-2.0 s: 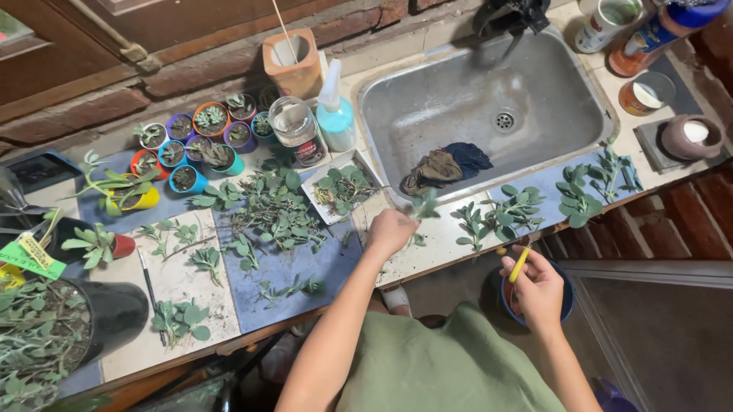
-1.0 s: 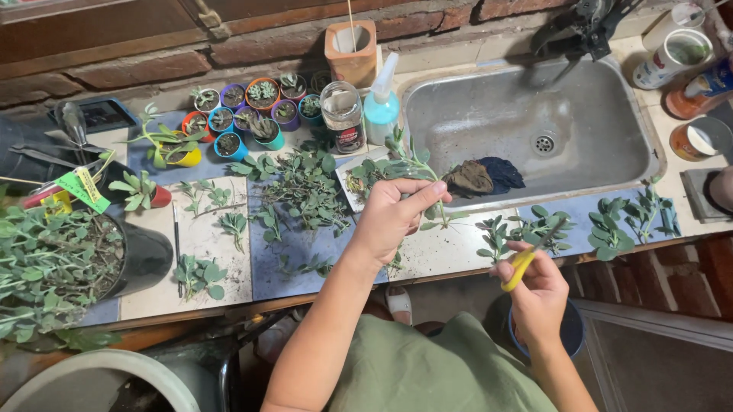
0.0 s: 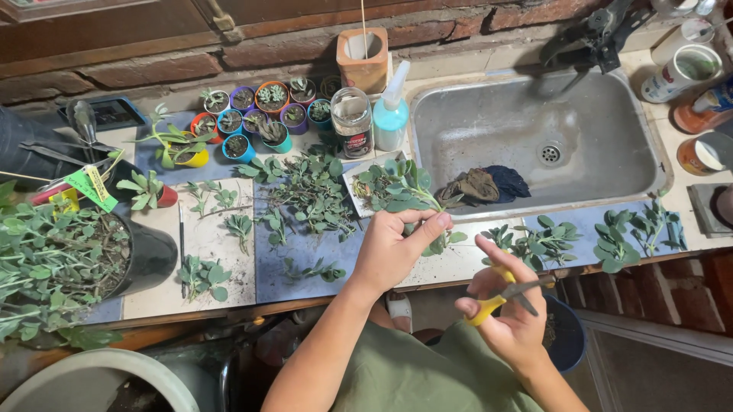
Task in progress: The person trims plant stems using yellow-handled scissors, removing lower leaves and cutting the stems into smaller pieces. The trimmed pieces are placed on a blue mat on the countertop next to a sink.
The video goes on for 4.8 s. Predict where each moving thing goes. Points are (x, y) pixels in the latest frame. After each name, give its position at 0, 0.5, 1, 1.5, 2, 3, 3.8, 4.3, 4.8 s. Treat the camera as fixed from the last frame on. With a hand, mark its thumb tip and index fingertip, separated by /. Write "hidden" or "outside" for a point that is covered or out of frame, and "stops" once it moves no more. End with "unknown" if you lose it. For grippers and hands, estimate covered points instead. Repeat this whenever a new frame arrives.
yellow-handled scissors: (504, 295) (484, 298) (474, 284) (481, 268) (489, 262) (506, 245) (496, 234) (508, 236) (502, 240)
leafy succulent cutting: (415, 191) (394, 191) (397, 200) (398, 201) (410, 206) (425, 226) (460, 232) (479, 236) (473, 239)
left hand: (447, 218)/(450, 230) (420, 212)/(430, 225) (427, 226)/(435, 241) (429, 227)/(437, 237) (430, 231)/(439, 239) (436, 252)/(430, 262) (441, 255)/(445, 260) (457, 268)/(458, 270) (455, 271)/(458, 269)
right hand: (460, 301)/(491, 249) (463, 303)/(473, 274) (463, 290)/(471, 267) (470, 284)/(490, 262) (475, 279)/(494, 263) (477, 255)/(496, 244) (458, 248)/(480, 227) (470, 259)/(482, 234) (468, 260)/(481, 239)

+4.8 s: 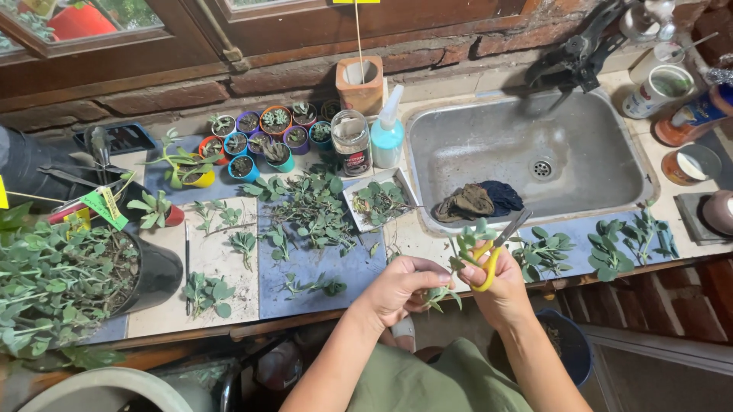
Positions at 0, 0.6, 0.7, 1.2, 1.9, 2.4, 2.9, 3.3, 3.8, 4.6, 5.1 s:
yellow-handled scissors: (495, 250) (524, 257) (516, 260) (470, 262) (469, 266) (479, 257) (418, 202) (434, 255) (441, 263) hidden hidden
leafy succulent cutting: (467, 248) (425, 214) (422, 215) (424, 216) (443, 213) (362, 193) (344, 222) (351, 210) (355, 173) (359, 172) (347, 173)
left hand: (450, 278)/(453, 277) (415, 247)/(418, 249) (415, 245)/(419, 247) (421, 246)/(423, 247) (426, 248)/(428, 250) (365, 224)/(373, 226) (351, 243)/(358, 241) (356, 235)/(363, 235) (356, 194)/(364, 197) (358, 192)/(363, 199) (341, 191)/(348, 197)
right hand: (463, 269)/(475, 249) (496, 266)/(502, 256) (489, 271)/(490, 255) (440, 275)/(458, 260) (435, 280)/(450, 262) (453, 260)/(466, 246) (398, 213)/(408, 198) (420, 264)/(436, 258) (431, 275)/(450, 267) (379, 217)/(369, 207) (358, 229)/(354, 228)

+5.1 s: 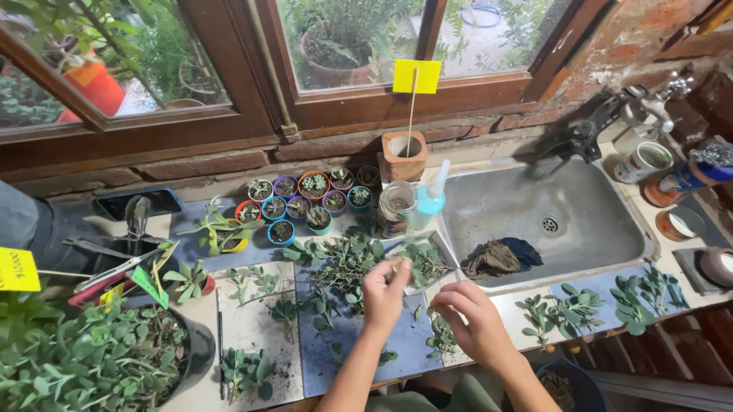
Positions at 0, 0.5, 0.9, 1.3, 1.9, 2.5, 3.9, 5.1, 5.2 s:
leafy succulent cutting: (412, 246) (393, 252) (405, 273) (423, 288) (401, 259) (418, 266) (379, 273) (317, 324) (286, 326)
left hand: (408, 264)/(414, 269) (394, 280)/(402, 282) (405, 301)/(412, 302) (421, 310)/(426, 310) (403, 283)/(409, 284) (419, 288)/(423, 291) (396, 302)/(396, 298) outside outside
right hand: (440, 305)/(435, 304) (435, 276)/(432, 273) (418, 321)/(414, 316) (425, 323)/(432, 332) (434, 284)/(442, 263) (419, 291)/(417, 295) (398, 310)/(395, 310) (341, 356)/(342, 359) (327, 362)/(329, 366)

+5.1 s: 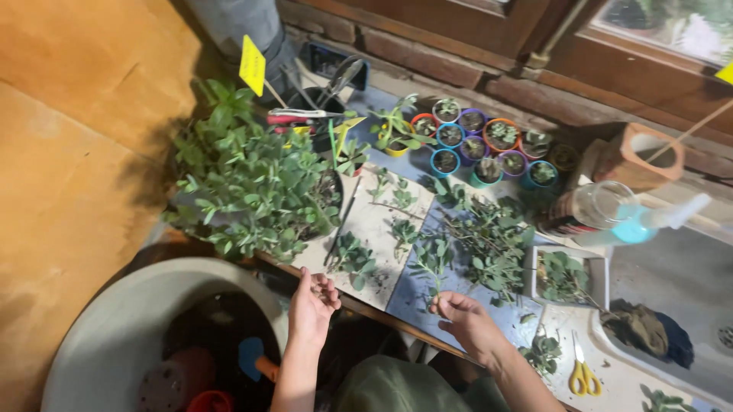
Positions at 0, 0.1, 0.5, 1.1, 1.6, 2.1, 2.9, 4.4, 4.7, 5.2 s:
leafy succulent cutting: (433, 261) (406, 245) (397, 243) (399, 240) (581, 328) (616, 367) (608, 372) (545, 337) (416, 303) (455, 295)
left hand: (303, 269)/(323, 281) (298, 276)/(317, 289) (316, 295)/(327, 308) (336, 294)/(346, 305) (396, 276)/(397, 292) (572, 350)/(563, 362) outside/(600, 402) (546, 369)/(541, 367) (422, 330)/(420, 330) (433, 300)/(434, 299)
right hand: (439, 302)/(437, 305) (423, 298)/(424, 302) (386, 282)/(383, 284) (393, 283)/(387, 287) (573, 359)/(561, 355) (617, 406)/(611, 401) outside (640, 395)/(640, 394) (528, 359)/(529, 345) (484, 337)/(482, 326)

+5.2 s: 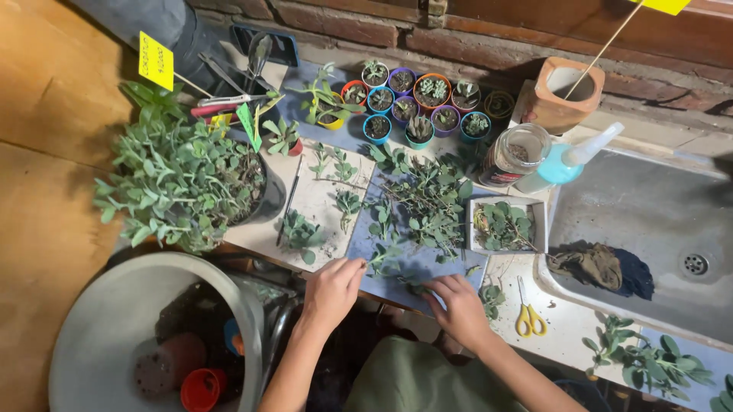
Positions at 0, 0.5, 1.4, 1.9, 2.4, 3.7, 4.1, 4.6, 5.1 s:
leafy succulent cutting: (384, 260) (368, 224) (352, 223) (353, 222) (386, 253) (416, 268) (405, 268) stops
long leafy succulent cutting: (410, 282) (410, 282) (417, 261) (435, 270) (443, 272) (495, 315) (477, 322) (479, 275) (513, 248)
left hand: (362, 267)/(364, 266) (342, 242)/(343, 236) (332, 244)/(334, 237) (333, 239)/(334, 233) (365, 260)/(365, 260) (423, 285)/(425, 281) (472, 316)/(464, 316) (488, 277)/(477, 281) (527, 267)/(514, 271)
right hand: (425, 295)/(424, 285) (379, 292)/(383, 289) (399, 254)/(393, 271) (423, 285)/(428, 293) (425, 280)/(428, 298) (482, 329)/(469, 329) (454, 336)/(457, 333) (523, 324)/(535, 321) (519, 322)/(533, 315)

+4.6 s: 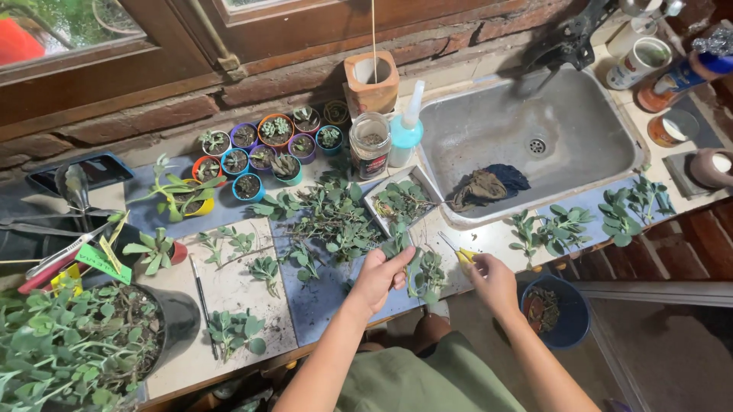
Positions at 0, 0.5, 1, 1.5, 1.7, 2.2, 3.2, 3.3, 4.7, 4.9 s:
yellow-handled scissors: (460, 253) (459, 257) (516, 291) (522, 267) (524, 266) (530, 267) (518, 269) (517, 269) (466, 261) (458, 257)
long leafy succulent cutting: (407, 252) (417, 215) (459, 206) (485, 210) (488, 211) (496, 230) (465, 223) (463, 221) (401, 247) (379, 264)
left hand: (415, 249)/(409, 258) (437, 222)/(431, 231) (470, 205)/(462, 215) (499, 208)/(485, 228) (503, 210)/(494, 225) (501, 234)/(489, 231) (479, 240)/(476, 241) (480, 240)/(479, 241) (429, 273)/(424, 268) (407, 288)/(402, 283)
right hand: (467, 266)/(473, 258) (465, 267)/(471, 254) (518, 300)/(503, 306) (515, 272)/(515, 281) (517, 272)/(516, 279) (529, 274)/(521, 277) (515, 276)/(515, 282) (514, 272)/(513, 280) (472, 266)/(474, 261) (469, 266)/(468, 255)

